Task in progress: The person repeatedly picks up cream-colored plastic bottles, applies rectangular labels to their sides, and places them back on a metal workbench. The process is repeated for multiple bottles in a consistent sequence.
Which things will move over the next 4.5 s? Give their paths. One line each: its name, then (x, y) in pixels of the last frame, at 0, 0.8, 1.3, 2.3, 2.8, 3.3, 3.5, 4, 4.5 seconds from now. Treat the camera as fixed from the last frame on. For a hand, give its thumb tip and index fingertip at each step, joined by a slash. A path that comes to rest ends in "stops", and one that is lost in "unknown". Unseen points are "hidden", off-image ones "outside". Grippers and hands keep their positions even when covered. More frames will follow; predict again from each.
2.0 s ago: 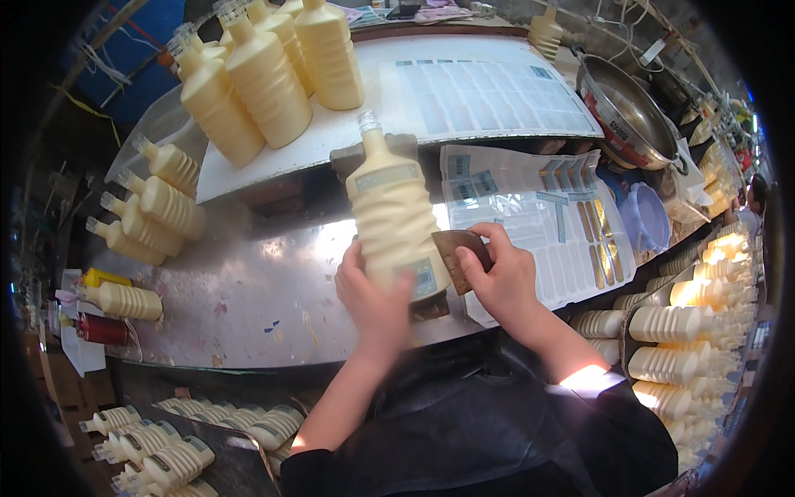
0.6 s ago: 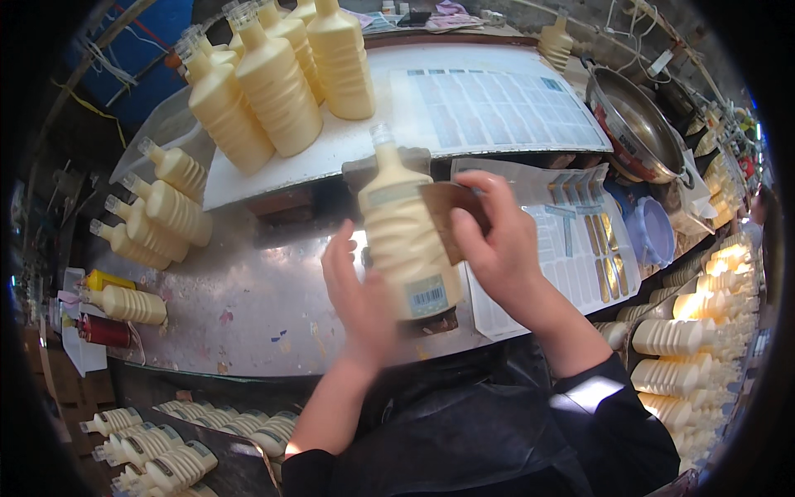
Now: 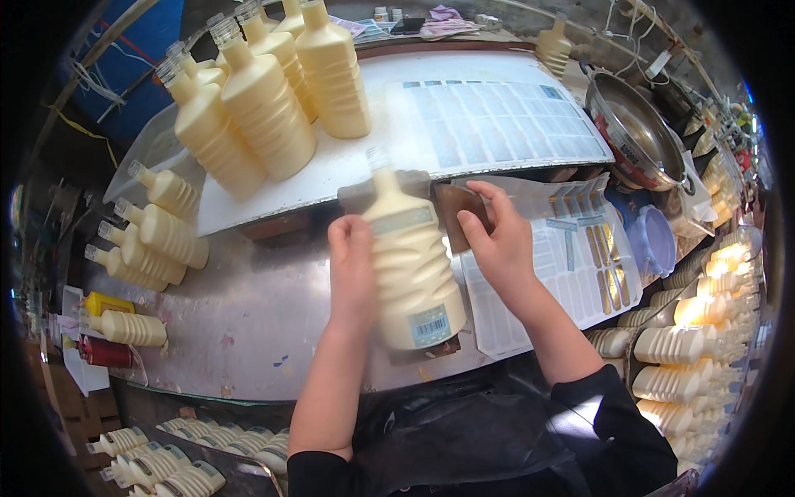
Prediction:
cream ribbed bottle: (409, 265) (402, 274) (406, 262) (400, 258) (397, 258) (408, 254) (408, 256) (428, 276) (413, 272)
brown scraper card: (458, 215) (455, 219) (454, 221) (444, 311) (460, 286) (481, 313) (477, 292) (509, 323) (480, 298)
left hand: (360, 221)/(363, 221) (350, 252)/(355, 221) (400, 268)/(360, 226) (414, 318)/(363, 282) (415, 330)/(366, 286) (437, 328)/(395, 292) (367, 253)/(355, 226) (407, 225)/(409, 202) (385, 219)/(392, 201)
right hand: (464, 218)/(465, 196) (389, 241)/(382, 219) (456, 213)/(460, 194) (448, 305)/(461, 276) (462, 288)/(467, 262) (457, 259)/(442, 253) (442, 258)/(432, 243) (458, 307)/(438, 259) (445, 234)/(426, 232)

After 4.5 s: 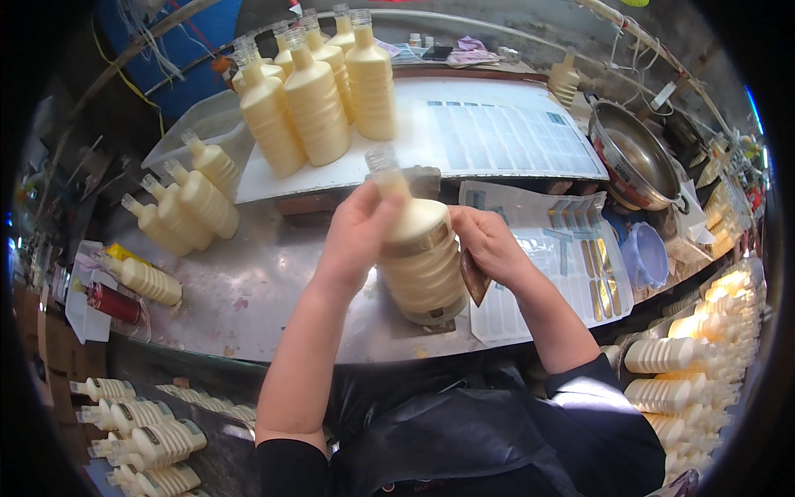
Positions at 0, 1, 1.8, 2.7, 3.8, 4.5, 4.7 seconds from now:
cream ribbed bottle: (419, 255) (216, 480) (186, 479) (186, 479) hidden hidden hidden
cream ribbed bottle: (148, 282) (148, 282) (148, 282) (364, 253) (377, 257) stops
brown scraper card: (473, 276) (412, 241) (427, 247) hidden (510, 343) (567, 358) (547, 369)
gold rectangular label: (595, 301) (595, 301) (595, 301) (595, 301) (595, 301) (594, 297) (575, 303)
left hand: (400, 193)/(407, 185) (175, 484)/(167, 491) (123, 301)/(102, 311) (308, 164)/(328, 156) (400, 260)/(357, 217) (394, 264)/(361, 224) (394, 264)/(361, 225)
right hand: (447, 216)/(432, 218) (367, 210)/(357, 225) (390, 221)/(387, 232) (392, 275)/(393, 228) (507, 310)/(505, 293) (581, 328)/(584, 316) (563, 334)/(564, 318)

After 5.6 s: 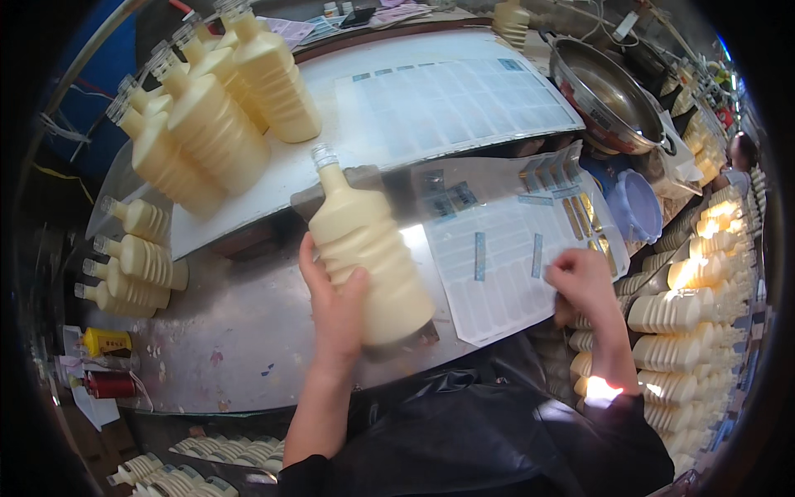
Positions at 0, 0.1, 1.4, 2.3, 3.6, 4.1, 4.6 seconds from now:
brown scraper card: (563, 309) (552, 305) (409, 266) (409, 263) (413, 264) (423, 258) (422, 255)
left hand: (357, 270)/(309, 235) (359, 270)/(309, 235) (310, 226)/(304, 216) (327, 223)/(319, 211) (337, 222)/(323, 214) stops
right hand: (563, 274)/(566, 275) (532, 264)/(536, 266) (375, 214)/(377, 222) (369, 213)/(367, 201) (366, 217)/(370, 204) (374, 205)/(367, 203) (373, 205)/(367, 201)

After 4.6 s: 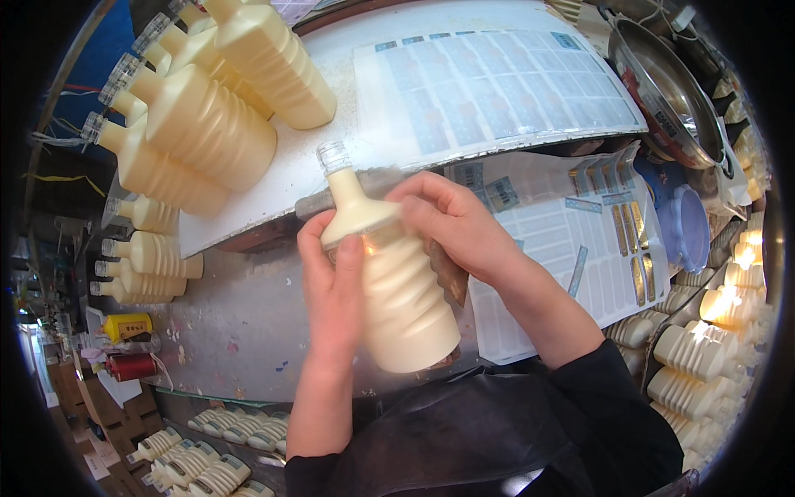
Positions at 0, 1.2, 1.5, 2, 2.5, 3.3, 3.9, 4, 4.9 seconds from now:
brown scraper card: (451, 273) (428, 218) (406, 220) (393, 219) (396, 217) (447, 267) (447, 270) (448, 270) (420, 282)
gold rectangular label: (378, 236) (376, 230) (369, 229) (366, 229) (359, 230) (368, 233) stops
left hand: (349, 234)/(336, 217) (345, 228)/(335, 211) (344, 224)/(337, 210) (340, 221)/(336, 209) (320, 232)/(342, 213) (301, 241)/(334, 216) (332, 230)/(342, 217) (331, 228)/(343, 216) (328, 237)/(343, 218)
right hand: (397, 210)/(390, 202) (435, 215)/(434, 183) (414, 202)/(418, 173) (399, 201)/(404, 173) (402, 201)/(407, 174) (389, 217)/(403, 200) (392, 222)/(407, 201) (394, 220)/(409, 201) (373, 230)/(405, 203)

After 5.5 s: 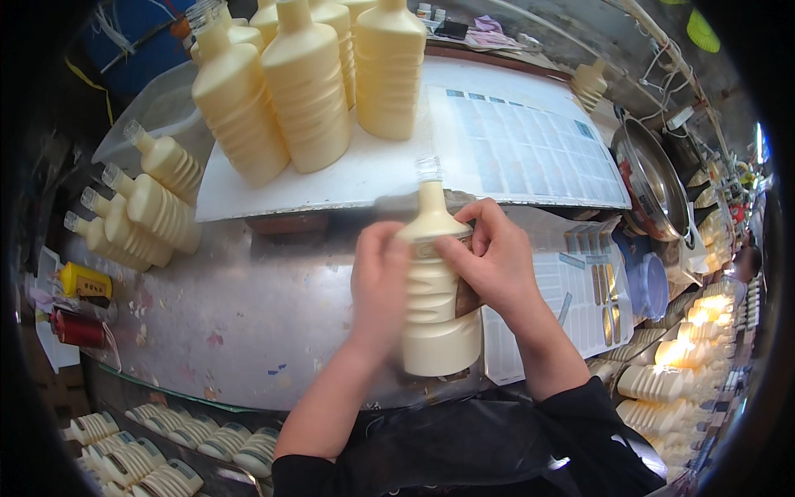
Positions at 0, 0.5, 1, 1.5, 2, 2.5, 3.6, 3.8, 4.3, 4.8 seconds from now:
cream ribbed bottle: (439, 288) (431, 289) (431, 290) (431, 290) (430, 292) (428, 288) (434, 301) (436, 302) (433, 305) (431, 306)
brown scraper card: (467, 296) (488, 281) (476, 289) (477, 286) (461, 213) (480, 223) (413, 242) (405, 223) (400, 212) (395, 202)
left hand: (406, 241)/(399, 229) (396, 237)/(395, 225) (386, 235)/(400, 229) (389, 234)/(403, 230) (408, 232)/(393, 222) (394, 234)/(395, 229) (369, 244)/(395, 233) (404, 249)/(401, 233) (359, 254)/(389, 232) (395, 248)/(391, 237)
right hand: (441, 243)/(462, 227) (470, 220)/(455, 222) (449, 229)/(441, 229) (449, 228)/(443, 230) (472, 207)/(473, 185) (476, 221)/(490, 195) (428, 255)/(413, 236) (434, 241)/(431, 215) (403, 289)/(390, 275) (418, 215)/(421, 167)

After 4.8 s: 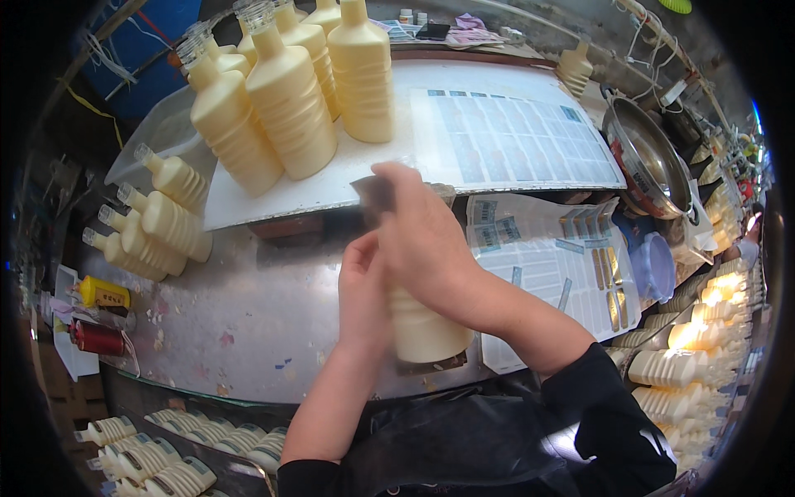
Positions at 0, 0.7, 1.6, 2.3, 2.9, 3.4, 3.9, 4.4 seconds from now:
cream ribbed bottle: (422, 296) (422, 295) (422, 286) (425, 277) (418, 280) (429, 259) (424, 280) (419, 277)
brown scraper card: (375, 198) (389, 187) (424, 196) (440, 192) (438, 193) (439, 192) (440, 191) (439, 211)
left hand: (383, 242)/(382, 233) (367, 240)/(383, 228) (382, 231)/(394, 231) (434, 293)/(382, 229) (431, 296)/(380, 250) (430, 291)/(398, 269) (432, 294)/(381, 231) (429, 286)/(367, 236)
right hand: (397, 208)/(397, 164) (405, 204)/(406, 165) (437, 205)/(442, 164) (454, 200)/(460, 163) (448, 199)/(453, 163) (355, 204)/(358, 192) (450, 200)/(458, 163) (452, 223)/(442, 195)

